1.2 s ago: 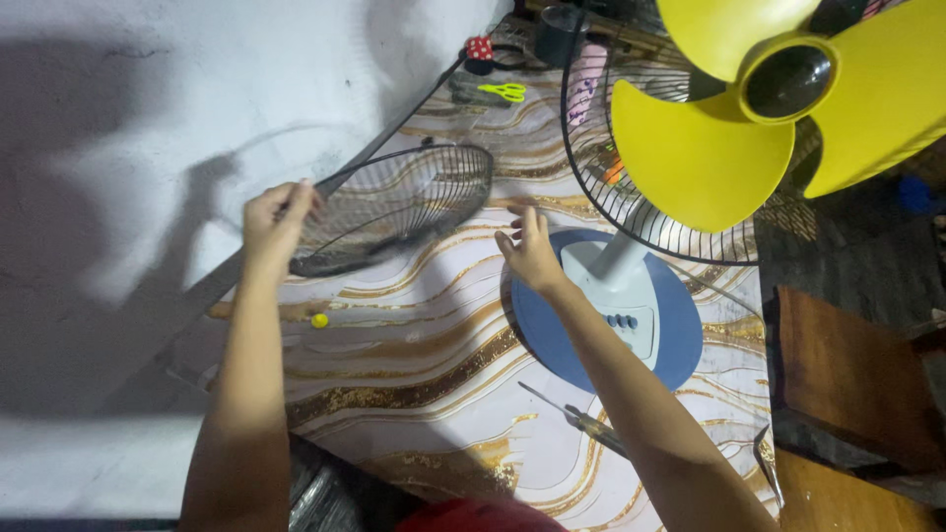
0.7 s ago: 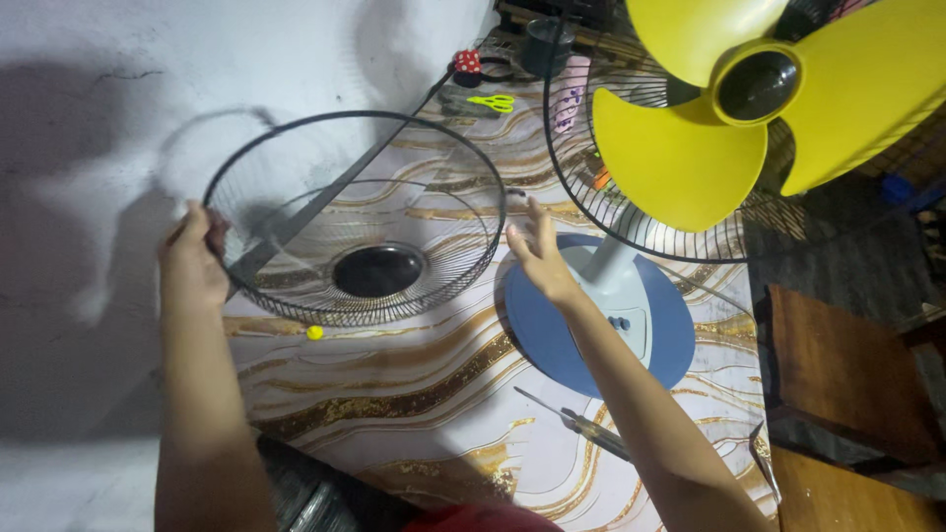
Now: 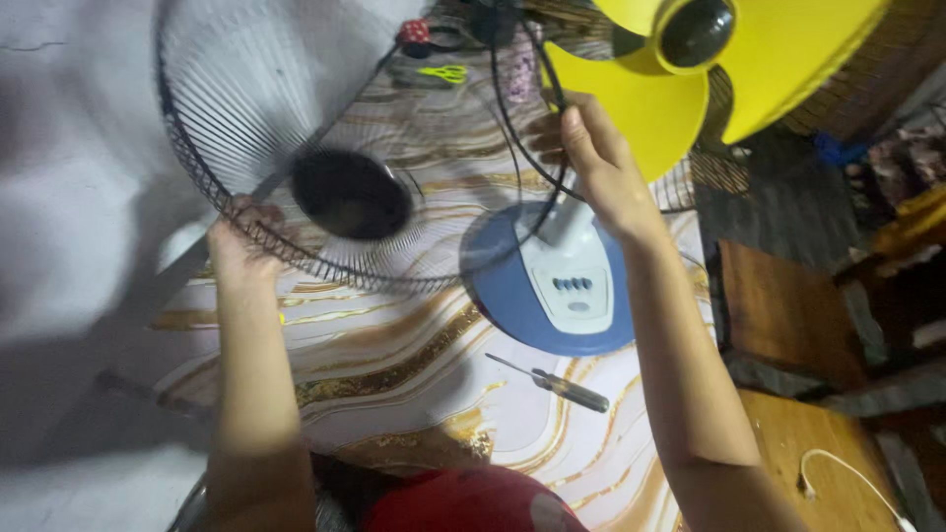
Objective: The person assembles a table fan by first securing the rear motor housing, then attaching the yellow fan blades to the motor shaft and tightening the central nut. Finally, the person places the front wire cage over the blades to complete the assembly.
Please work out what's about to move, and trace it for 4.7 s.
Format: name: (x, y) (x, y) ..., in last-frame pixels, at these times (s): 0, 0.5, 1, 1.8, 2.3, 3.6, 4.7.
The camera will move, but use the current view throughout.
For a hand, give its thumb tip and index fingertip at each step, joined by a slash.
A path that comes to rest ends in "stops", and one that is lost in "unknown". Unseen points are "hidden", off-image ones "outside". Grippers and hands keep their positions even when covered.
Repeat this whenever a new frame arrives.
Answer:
black wire front fan cage: (355, 170) (419, 136) (497, 60) (558, 174) (640, 201) (679, 74) (665, 84)
left hand: (240, 201)/(250, 202) (351, 221)/(359, 230) (410, 207)/(420, 210) (364, 66)/(367, 99) outside/(623, 17) outside (483, 19)/(488, 5)
right hand: (571, 125)/(546, 126) (626, 166)/(618, 156) (704, 148)/(692, 141) (824, 198)/(774, 157) (898, 165)/(872, 175) (901, 121)/(867, 133) (880, 145)/(882, 127)

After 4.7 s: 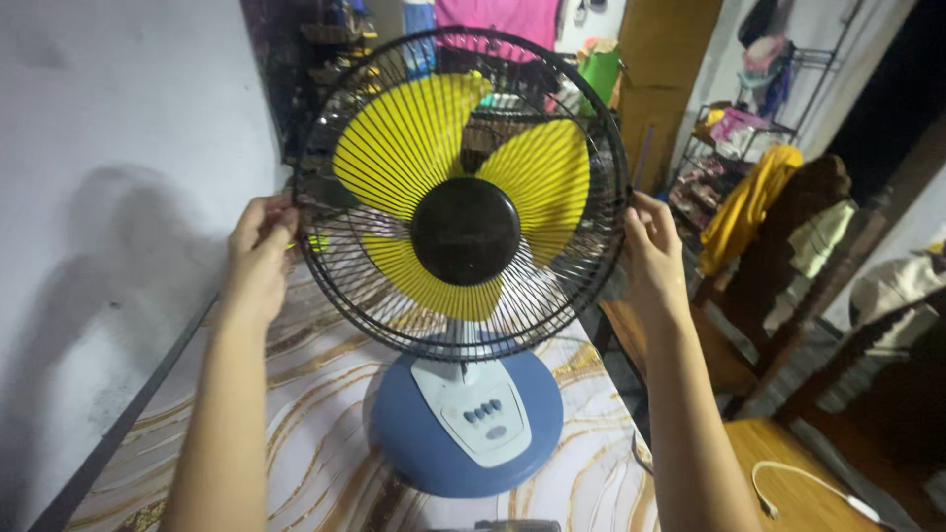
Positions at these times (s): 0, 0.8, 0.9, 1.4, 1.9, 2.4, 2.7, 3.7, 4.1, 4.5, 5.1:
black wire front fan cage: (464, 219) (458, 221) (457, 220) (471, 218) (484, 218) (480, 217) (477, 217) (461, 223) (460, 224) (471, 223) (468, 222)
left hand: (292, 216)/(294, 203) (289, 220)/(293, 192) (291, 219)/(294, 195) (294, 227)/(300, 210) (300, 235)/(304, 215) (300, 238)/(298, 215) (295, 232)/(297, 221) (445, 363)/(436, 353) (478, 366)/(470, 357) (483, 361)/(477, 349) (481, 375)/(478, 360)
right hand: (630, 213)/(626, 200) (639, 203)/(632, 200) (638, 202)/(635, 200) (633, 197)/(634, 197) (637, 197)/(633, 190) (637, 192)/(630, 178) (637, 195)/(630, 178) (510, 350)/(523, 346) (510, 348)/(521, 339) (512, 349)/(524, 328) (531, 377)/(523, 356)

